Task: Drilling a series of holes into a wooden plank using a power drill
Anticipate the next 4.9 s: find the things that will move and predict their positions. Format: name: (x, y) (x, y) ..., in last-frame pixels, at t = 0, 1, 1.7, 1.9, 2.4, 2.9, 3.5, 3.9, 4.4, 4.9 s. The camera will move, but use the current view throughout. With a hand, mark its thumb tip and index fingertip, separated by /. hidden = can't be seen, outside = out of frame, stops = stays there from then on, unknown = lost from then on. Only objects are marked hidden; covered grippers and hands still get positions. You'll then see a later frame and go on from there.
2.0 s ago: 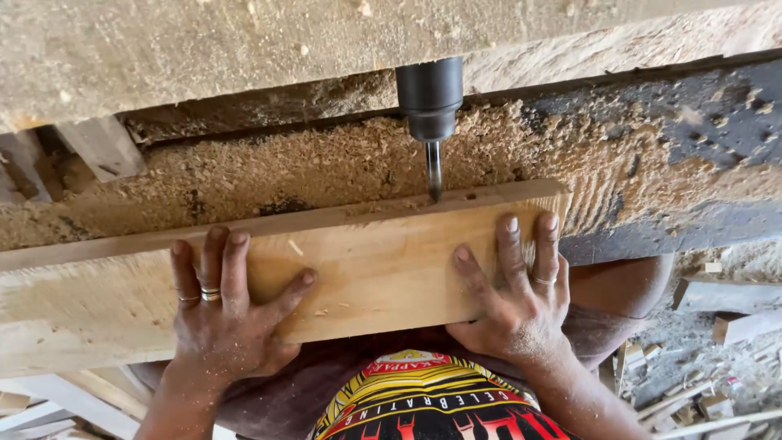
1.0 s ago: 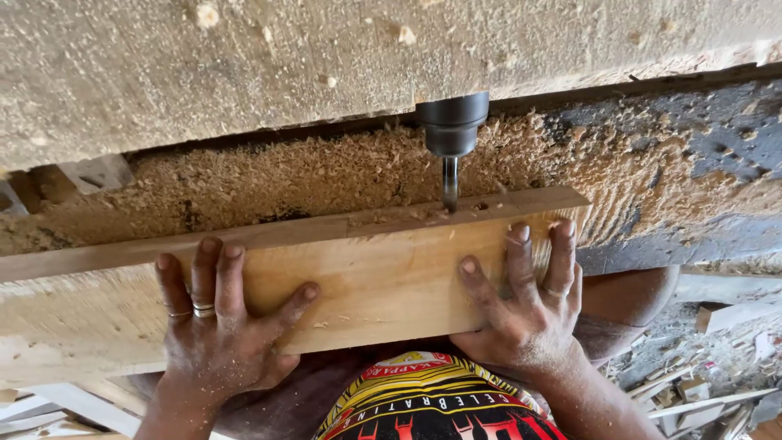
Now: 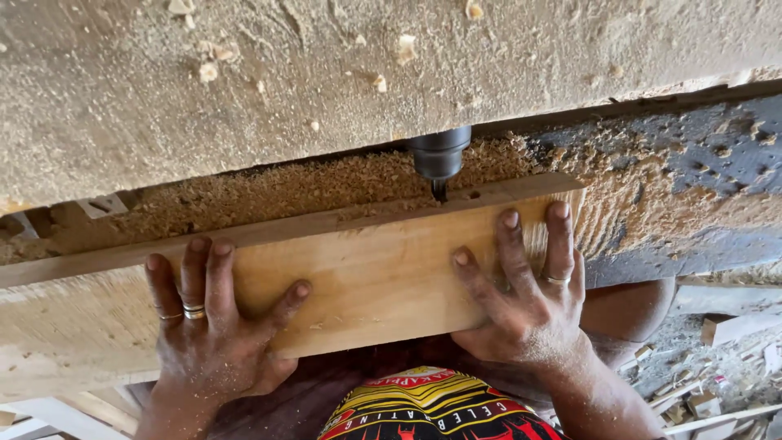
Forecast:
long light wooden plank: (287, 286) (301, 310) (311, 292) (312, 290) (308, 290) (301, 292) (298, 282) (301, 295) (296, 309) (302, 296)
left hand: (302, 341)/(302, 276) (308, 356)/(319, 296) (322, 343)/(326, 285) (323, 340)/(327, 283) (321, 343)/(323, 283) (316, 345)/(318, 280) (317, 341)/(312, 273) (318, 342)/(314, 277) (295, 359)/(321, 294) (312, 342)/(318, 286)
right hand: (446, 299)/(457, 247) (458, 315)/(467, 267) (466, 300)/(468, 261) (468, 294)/(469, 261) (459, 301)/(468, 261) (431, 313)/(464, 256) (474, 301)/(463, 246) (460, 303)/(460, 250) (501, 313)/(477, 280) (476, 301)/(519, 261)

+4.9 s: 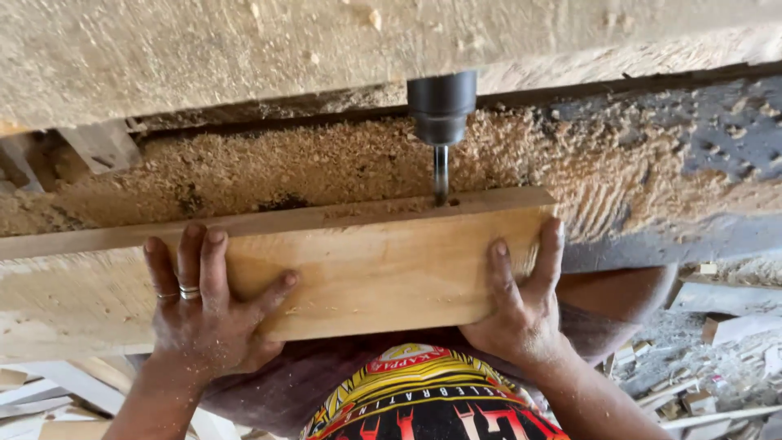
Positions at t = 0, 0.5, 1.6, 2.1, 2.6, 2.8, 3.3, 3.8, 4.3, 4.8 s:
long light wooden plank: (276, 276) (276, 273) (282, 279) (283, 271) (280, 272) (278, 261) (283, 269) (285, 266) (278, 260) (274, 256)
left hand: (287, 324)/(293, 267) (285, 327)/(290, 268) (298, 337)/(300, 269) (300, 327)/(304, 262) (297, 343)/(294, 260) (300, 325)/(293, 244) (300, 324)/(300, 258) (295, 328)/(296, 253) (285, 323)/(289, 248) (286, 324)/(282, 245)
right hand: (458, 287)/(500, 245) (454, 284)/(487, 245) (467, 289)/(498, 244) (466, 283)/(500, 238) (466, 267)/(504, 229) (478, 257)/(507, 206) (473, 274)/(501, 231) (467, 276)/(502, 232) (471, 266)/(496, 221) (470, 265)/(494, 209)

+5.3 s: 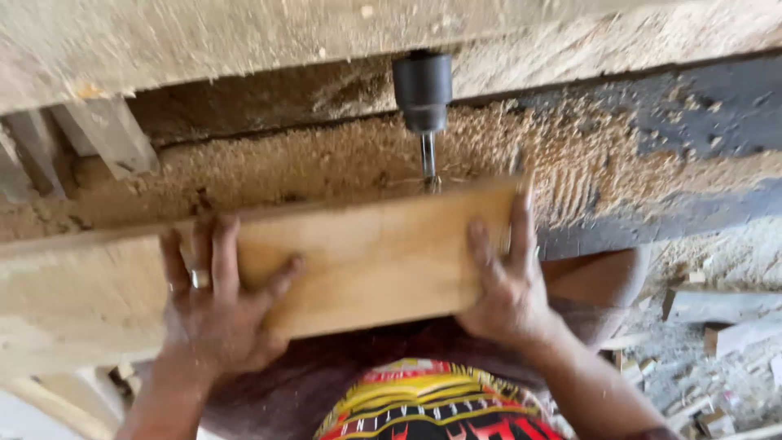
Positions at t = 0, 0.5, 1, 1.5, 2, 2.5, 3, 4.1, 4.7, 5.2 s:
long light wooden plank: (276, 271) (291, 303) (292, 298) (277, 294) (285, 325) (292, 320) (283, 315) (275, 318) (267, 336) (268, 314)
left hand: (284, 331)/(297, 257) (315, 350)/(317, 281) (308, 334)/(311, 273) (310, 349)/(303, 266) (314, 369)/(311, 302) (322, 353)/(325, 285) (331, 378)/(317, 276) (341, 382)/(314, 281) (301, 364)/(319, 313) (303, 356)/(324, 291)
right hand: (454, 267)/(470, 228) (449, 304)/(475, 260) (469, 293)/(486, 247) (463, 287)/(479, 231) (466, 325)/(483, 281) (481, 321)/(506, 278) (493, 304)/(488, 249) (490, 311)/(486, 256) (486, 351)/(479, 271) (487, 327)/(462, 249)

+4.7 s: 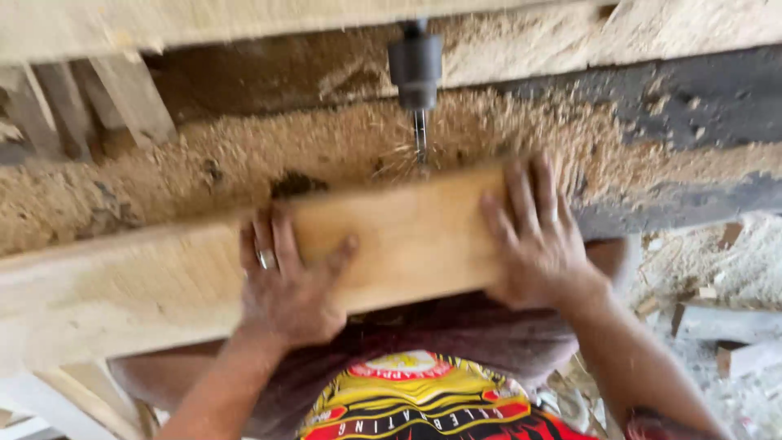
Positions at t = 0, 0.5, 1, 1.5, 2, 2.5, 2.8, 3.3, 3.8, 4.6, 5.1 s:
long light wooden plank: (305, 258) (306, 239) (297, 243) (287, 249) (287, 241) (297, 225) (307, 232) (296, 252) (283, 248) (277, 257) (273, 256)
left hand: (332, 292)/(352, 234) (334, 283)/(357, 211) (336, 283)/(355, 211) (325, 287)/(347, 217) (332, 284)/(352, 210) (350, 277)/(365, 192) (357, 273)/(381, 200) (351, 296)/(370, 222) (335, 285)/(358, 214) (333, 290)/(364, 217) (334, 293)/(361, 207)
right hand: (495, 274)/(488, 188) (495, 253)/(473, 174) (490, 254)/(475, 168) (470, 252)/(464, 173) (485, 240)/(474, 170) (497, 210)/(491, 152) (520, 218)/(502, 161) (503, 236)/(480, 189) (513, 242)/(484, 184) (520, 248)/(486, 181) (522, 227)/(483, 167)

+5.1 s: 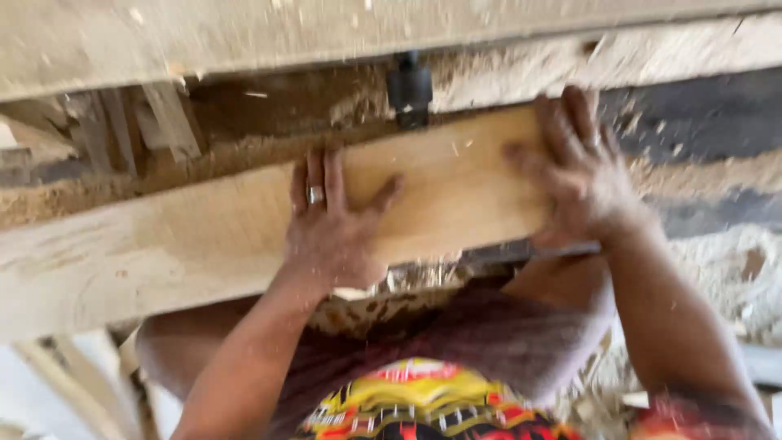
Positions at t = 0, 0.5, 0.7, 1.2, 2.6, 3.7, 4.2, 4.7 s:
long light wooden plank: (315, 220) (306, 233) (307, 258) (308, 246) (301, 253) (301, 229) (305, 259) (307, 283)
left hand: (366, 259)/(398, 179) (358, 274)/(388, 194) (360, 299)/(389, 221) (365, 286)/(392, 212) (351, 285)/(384, 213) (351, 271)/(381, 189) (350, 286)/(389, 221) (353, 312)/(387, 249)
right hand: (537, 207)/(506, 148) (531, 236)/(501, 170) (515, 269)/(499, 215) (520, 261)/(505, 200) (523, 258)/(488, 203) (508, 241)/(482, 179) (507, 266)/(483, 211) (514, 290)/(491, 244)

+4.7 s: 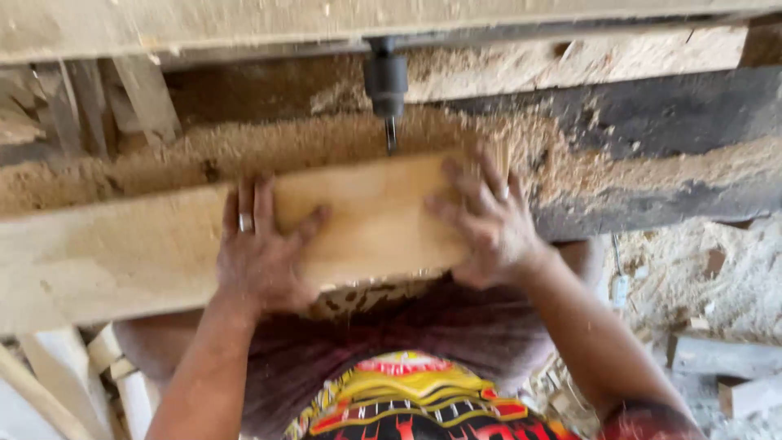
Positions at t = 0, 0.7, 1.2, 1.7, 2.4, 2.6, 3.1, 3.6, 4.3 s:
long light wooden plank: (252, 238) (246, 216) (250, 193) (252, 222) (249, 209) (253, 239) (248, 231) (249, 227) (247, 237)
left hand: (306, 275)/(328, 207) (311, 254)/(320, 176) (302, 229)/(325, 152) (307, 273)/(317, 190) (297, 254)/(323, 173) (300, 291)/(324, 210) (293, 274)/(316, 199) (290, 275)/(325, 188) (304, 270)/(314, 199)
right hand: (457, 251)/(424, 200) (452, 220)/(425, 172) (457, 203)/(428, 157) (461, 233)/(431, 192) (458, 226)/(435, 178) (462, 261)/(442, 223) (457, 255)/(435, 217) (442, 261)/(436, 154) (452, 252)/(423, 179)

